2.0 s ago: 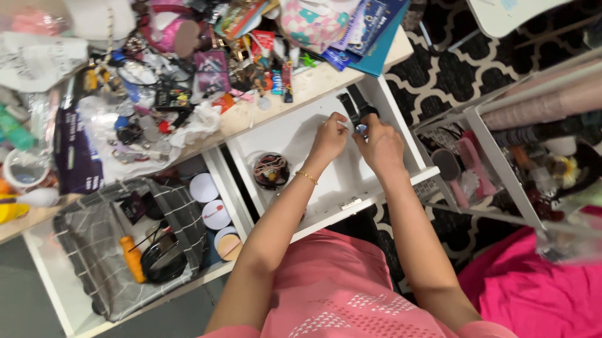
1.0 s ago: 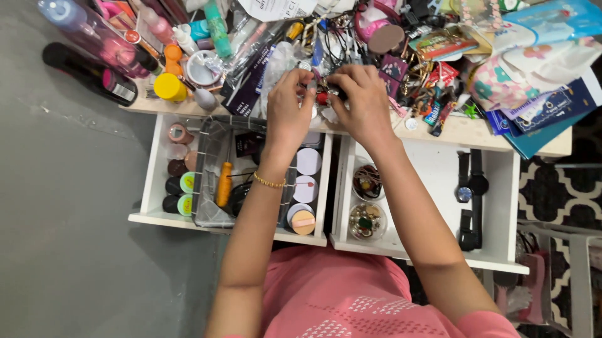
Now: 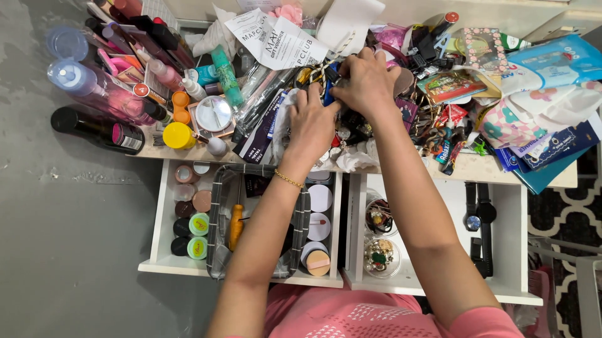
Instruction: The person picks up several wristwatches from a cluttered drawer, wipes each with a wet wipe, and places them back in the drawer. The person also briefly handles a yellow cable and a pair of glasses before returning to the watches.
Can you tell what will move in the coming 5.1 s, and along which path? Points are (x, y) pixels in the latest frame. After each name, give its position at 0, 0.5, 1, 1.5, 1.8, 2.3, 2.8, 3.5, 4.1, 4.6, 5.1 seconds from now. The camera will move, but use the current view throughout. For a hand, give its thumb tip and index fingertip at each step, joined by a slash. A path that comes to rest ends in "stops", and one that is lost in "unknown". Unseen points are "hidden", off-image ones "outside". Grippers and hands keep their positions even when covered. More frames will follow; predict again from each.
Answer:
black-strap watch with silver face: hidden (378, 37) (446, 76) (372, 207) (364, 225) (357, 225) (363, 251) (368, 262) (373, 265) (372, 260) (367, 253)
crumpled white wipe: (356, 159) (356, 159) (356, 159) (371, 150) (381, 144) (367, 200) (369, 191) (381, 196) (395, 209) (393, 202) (369, 216)
left hand: (327, 117)/(337, 113) (325, 119)/(343, 98) (373, 106)/(371, 79) (383, 204)/(390, 196) (372, 227)/(377, 207) (361, 233)/(358, 201) (371, 255)/(367, 218) (375, 269)/(377, 229) (374, 277)/(375, 233) (372, 270)/(370, 232) (371, 258)/(369, 220)
right hand: (332, 90)/(343, 76) (363, 44)/(374, 37) (478, 55)/(469, 45) (401, 177)/(382, 183) (375, 179)/(371, 172) (378, 230)/(376, 224) (374, 221)/(366, 228) (384, 221)/(373, 239) (365, 240)/(374, 236) (411, 216)/(380, 221) (376, 235)/(375, 236)

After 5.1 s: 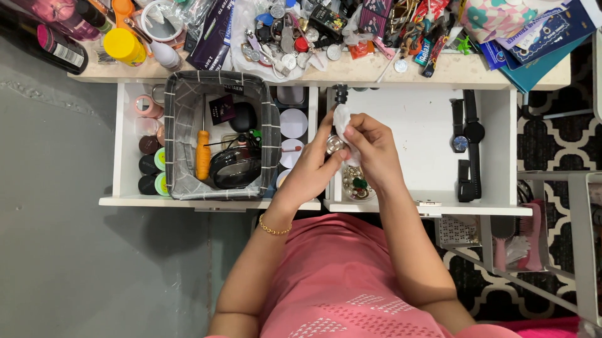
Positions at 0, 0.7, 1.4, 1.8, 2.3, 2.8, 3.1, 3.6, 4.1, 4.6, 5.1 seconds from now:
black-strap watch with silver face: (335, 144) (340, 148) (341, 144) (340, 139) (345, 139) (342, 136) (337, 133) (344, 135) (342, 129) (345, 135) (327, 111)
crumpled white wipe: (344, 127) (355, 107) (360, 101) (376, 107) (376, 111) (367, 130) (352, 135) (360, 126) (353, 142) (371, 122) (338, 134)
left hand: (340, 148)/(335, 106) (341, 158)/(338, 111) (343, 149)/(339, 108) (333, 142)/(353, 115) (343, 147)/(350, 111) (340, 161)/(341, 107) (335, 158)/(334, 101) (345, 146)/(352, 116) (329, 134)/(342, 112) (336, 130)/(351, 115) (330, 114)/(322, 89)
right hand: (345, 126)/(345, 130) (349, 114)/(353, 92) (353, 106)/(355, 82) (378, 108)/(380, 92) (374, 114)/(373, 106) (377, 119)/(373, 112) (337, 145)/(343, 125) (353, 117)/(363, 122) (341, 138)/(352, 123) (361, 114)/(360, 111) (333, 135)/(322, 143)

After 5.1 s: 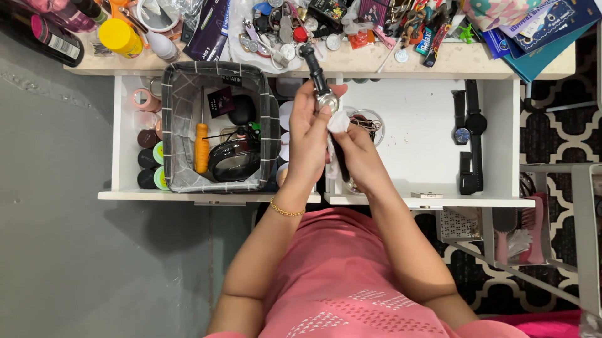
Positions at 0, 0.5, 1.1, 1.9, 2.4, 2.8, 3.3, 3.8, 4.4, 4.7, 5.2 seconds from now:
black-strap watch with silver face: (326, 102) (310, 94) (296, 109) (332, 32) outside outside outside outside outside outside hidden
crumpled white wipe: (338, 127) (329, 151) (383, 137) (341, 0) stops
blue Mitu baby wipes pack: hidden hidden hidden outside outside outside outside outside (455, 15) (376, 37) (354, 53)
left hand: (329, 106)/(320, 81) (309, 90)/(301, 61) (278, 78)/(298, 69) outside/(335, 12) outside outside outside outside outside (401, 2)/outside outside/(342, 10)
right hand: (332, 127)/(322, 136) (328, 149)/(324, 156) (373, 136)/(377, 157) outside outside outside outside outside outside outside (372, 11)/(374, 15)

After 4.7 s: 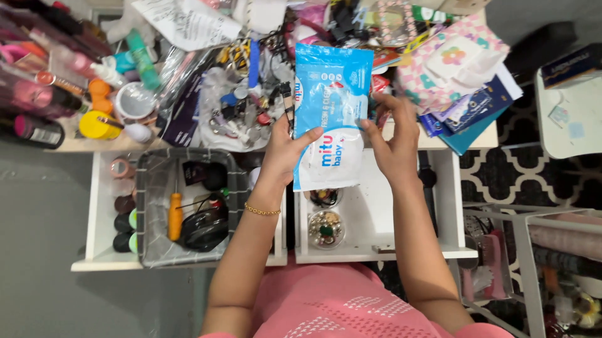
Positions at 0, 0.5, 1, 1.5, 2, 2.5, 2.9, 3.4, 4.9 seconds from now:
black-strap watch with silver face: (288, 108) hidden hidden hidden hidden hidden hidden hidden (297, 137)
blue Mitu baby wipes pack: (331, 116) (309, 131) (298, 129) (305, 122) (299, 132) (309, 137) (316, 147) (311, 143) (428, 63)
fresh white wet wipe: hidden hidden hidden hidden (307, 133) (320, 123) (380, 114) hidden (303, 140)
left hand: (331, 128)/(316, 113) (284, 121)/(289, 121) (288, 128)/(280, 121) (298, 132)/(290, 118) (289, 125)/(281, 117) (299, 133)/(290, 123) (305, 141)/(299, 125) (304, 135)/(297, 121) (290, 119)/(312, 107)
right hand: (365, 118)/(377, 96) (309, 134)/(309, 139) (310, 133)/(304, 134) (306, 127)/(308, 130) (331, 127)/(326, 129) (326, 112)/(330, 113) (439, 97)/(444, 86) (312, 136)/(347, 93) (297, 156)/(306, 144)

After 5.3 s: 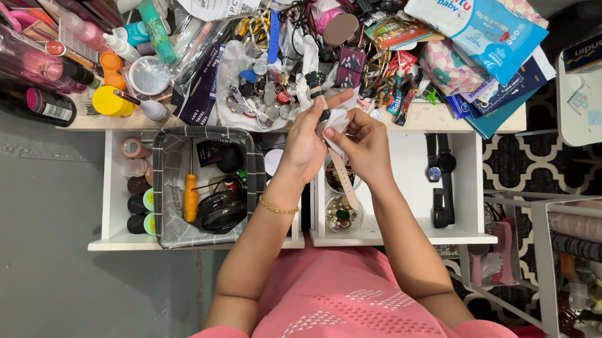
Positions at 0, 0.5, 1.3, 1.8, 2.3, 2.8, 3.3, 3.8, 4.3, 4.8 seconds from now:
black-strap watch with silver face: (325, 117) (322, 121) (330, 122) (340, 142) (337, 144) (340, 148) (334, 148) (335, 144) (335, 134) (337, 139)
fresh white wet wipe: (338, 125) (333, 129) (342, 143) (339, 170) (339, 169) (337, 168) (335, 164) (354, 156) (330, 168) (330, 173)
left hand: (317, 99)/(343, 91) (317, 99)/(345, 91) (337, 109)/(351, 97) (337, 107)/(357, 128) (332, 104)/(359, 128) (339, 107)/(360, 132) (327, 102)/(335, 135) (321, 102)/(341, 129) (324, 100)/(354, 124) (330, 99)/(365, 125)
right hand: (326, 130)/(336, 127) (323, 139)/(330, 125) (345, 139)/(344, 116) (339, 145)/(336, 119) (340, 150)/(335, 122) (338, 145)/(337, 125) (334, 151)/(330, 121) (375, 110)/(342, 114) (332, 148)/(343, 141) (354, 125)/(351, 131)

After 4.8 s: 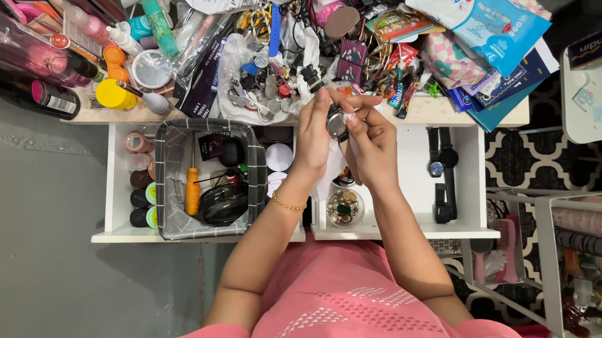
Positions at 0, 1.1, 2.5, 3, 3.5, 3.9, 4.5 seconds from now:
black-strap watch with silver face: (337, 125) (337, 99) (337, 109) (339, 109) (333, 104) (329, 105) (322, 103)
fresh white wet wipe: (331, 164) (345, 121) (338, 157) (344, 164) (340, 167) (341, 172) (355, 170)
left hand: (330, 84)/(365, 111) (340, 89)/(341, 78) (332, 93)/(350, 100) (331, 94)/(346, 102) (324, 87)/(341, 95) (320, 87)/(337, 95) (309, 85)/(330, 91)
right hand: (355, 115)/(351, 122) (364, 114)/(345, 113) (339, 131)/(339, 140) (348, 127)/(339, 137) (340, 138)/(331, 137) (341, 150)/(331, 140) (351, 155)/(339, 151)

